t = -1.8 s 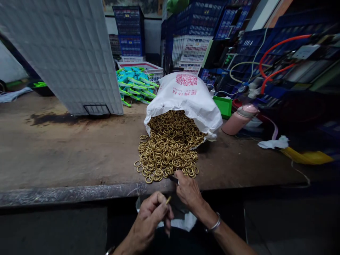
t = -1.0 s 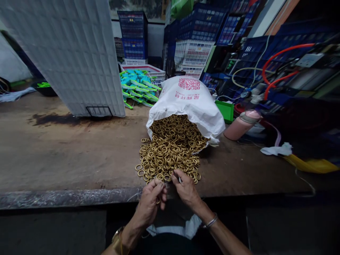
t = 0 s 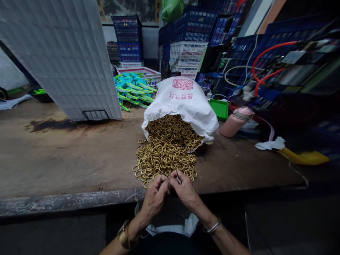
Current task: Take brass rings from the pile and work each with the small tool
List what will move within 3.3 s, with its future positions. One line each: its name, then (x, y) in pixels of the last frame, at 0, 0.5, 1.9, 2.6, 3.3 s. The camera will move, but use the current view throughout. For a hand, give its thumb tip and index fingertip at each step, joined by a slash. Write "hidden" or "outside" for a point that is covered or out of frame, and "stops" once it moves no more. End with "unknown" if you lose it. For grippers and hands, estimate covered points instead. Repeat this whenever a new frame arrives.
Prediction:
small black-handled tool: (178, 180) (174, 182) (168, 169) (179, 174) (178, 174)
brass ring: (168, 181) (168, 182) (162, 207) hidden hidden
left hand: (169, 180)/(170, 189) (167, 182)/(167, 189) (164, 191)/(167, 200) (168, 175)/(169, 180) (177, 175)/(173, 182)
right hand: (169, 176)/(172, 182) (174, 183)/(171, 185) (172, 172)/(172, 170) (171, 171)/(173, 178) (173, 170)/(173, 177)

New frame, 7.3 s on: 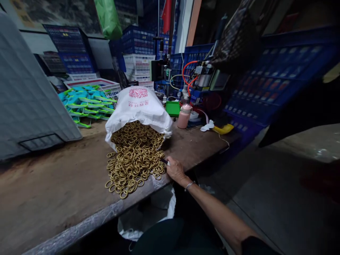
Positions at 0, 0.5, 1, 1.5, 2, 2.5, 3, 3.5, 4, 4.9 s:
small black-handled tool: (165, 161) (159, 156) (160, 155) (171, 152) (163, 170) (160, 174) (158, 175) (160, 178) (163, 177) (166, 174)
brass ring: hidden hidden hidden (163, 159) (156, 184) (150, 184) (150, 182) (152, 183) (154, 182) (152, 190)
right hand: (167, 163)/(166, 161) (161, 157)/(159, 154) (160, 157)/(159, 156) (163, 154)/(166, 158) (155, 176)/(160, 180) (152, 178)/(154, 184) (151, 178)/(156, 186) (152, 179)/(154, 185) (157, 177)/(157, 183) (167, 175)/(163, 174)

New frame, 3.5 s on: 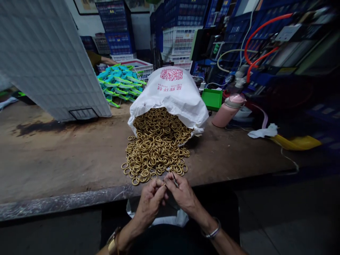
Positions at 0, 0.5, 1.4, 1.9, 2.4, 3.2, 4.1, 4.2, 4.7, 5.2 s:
small black-handled tool: (175, 181) (179, 180) (183, 176) (174, 177) (171, 183) (169, 180) (165, 180) (164, 177) (157, 173) (170, 171)
brass ring: (165, 183) (168, 183) (163, 192) (153, 199) hidden hidden hidden hidden hidden hidden
brass ring: hidden hidden hidden hidden (162, 184) (160, 187) (161, 199) (157, 192) (142, 205) hidden
left hand: (168, 185)/(165, 191) (167, 184)/(166, 190) (163, 192)/(165, 199) (155, 181)/(157, 190) (159, 183)/(158, 190) (158, 185)/(159, 196) (158, 196)/(158, 206) (155, 192)/(158, 202) (148, 188)/(150, 191) (152, 180)/(153, 177)
right hand: (166, 179)/(167, 185) (172, 178)/(170, 184) (185, 179)/(180, 175) (180, 180)/(176, 176) (166, 182)/(165, 184) (161, 180)/(163, 190) (172, 187)/(166, 181) (170, 183)/(164, 177) (163, 175)/(160, 171) (163, 170)/(164, 175)

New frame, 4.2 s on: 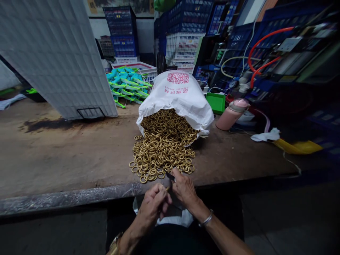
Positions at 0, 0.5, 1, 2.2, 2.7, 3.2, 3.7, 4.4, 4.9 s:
small black-handled tool: (171, 176) (164, 172) (178, 170) (176, 171) (174, 176) (175, 173) (168, 185) (163, 176) (162, 174)
brass ring: (167, 189) (153, 202) hidden hidden hidden hidden hidden hidden hidden
brass ring: hidden hidden (171, 169) (165, 178) (165, 178) (166, 178) (162, 182) (153, 205) hidden
left hand: (165, 189)/(168, 199) (158, 185)/(159, 188) (161, 177)/(161, 175) (165, 176)/(165, 181) (164, 177)/(165, 183) (166, 182)/(166, 185) (164, 180)/(163, 181) (158, 188)/(163, 197) (153, 183)/(154, 187)
right hand: (177, 182)/(171, 176) (170, 174)/(167, 170) (171, 168)/(172, 174) (167, 173)/(168, 182) (166, 174)/(170, 181) (167, 173)/(170, 181) (175, 190)/(167, 185) (169, 180)/(165, 175) (169, 178)/(164, 174)

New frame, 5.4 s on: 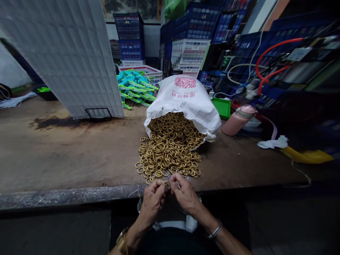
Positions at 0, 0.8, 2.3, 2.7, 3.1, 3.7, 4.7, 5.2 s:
small black-handled tool: (177, 184) (178, 185) (181, 174) (180, 175) (180, 171) (181, 170) (183, 174) (172, 175)
brass ring: hidden hidden (173, 171) (172, 176) (172, 175) (172, 174) (161, 183) hidden
left hand: (167, 183)/(166, 190) (169, 185)/(167, 192) (168, 178)/(167, 178) (173, 177)/(174, 182) (172, 174)/(172, 183) (171, 173)/(172, 179) (165, 171)/(165, 179) (163, 174)/(165, 175)
right hand: (171, 182)/(171, 185) (173, 183)/(172, 188) (177, 174)/(176, 173) (173, 171)/(175, 178) (173, 169)/(175, 176) (174, 168)/(175, 176) (182, 175)/(179, 173) (181, 179)/(174, 175)

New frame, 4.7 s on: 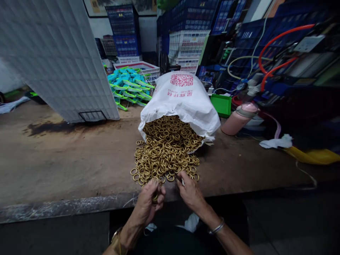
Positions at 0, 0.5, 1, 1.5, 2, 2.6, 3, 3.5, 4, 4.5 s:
small black-handled tool: (181, 180) (169, 181) (179, 181) (177, 182) (178, 179) (175, 183) (171, 181) (168, 169) (166, 167) (178, 175)
brass ring: hidden (171, 175) (169, 179) (167, 181) (168, 182) (167, 183) (165, 185) hidden hidden hidden
left hand: (159, 181)/(160, 189) (157, 183)/(160, 184) (163, 179)/(163, 176) (166, 182)/(165, 186) (167, 183)/(166, 188) (165, 184)/(164, 189) (168, 186)/(165, 194) (158, 182)/(160, 186) (158, 182)/(158, 186) (165, 174)/(165, 175)
right hand: (179, 181)/(176, 179) (178, 185)/(172, 180) (172, 177)/(173, 183) (169, 179)/(172, 186) (170, 177)/(173, 184) (173, 183)/(171, 187) (180, 189)/(172, 183) (170, 172)/(167, 167) (169, 170)/(167, 168) (170, 174)/(172, 177)

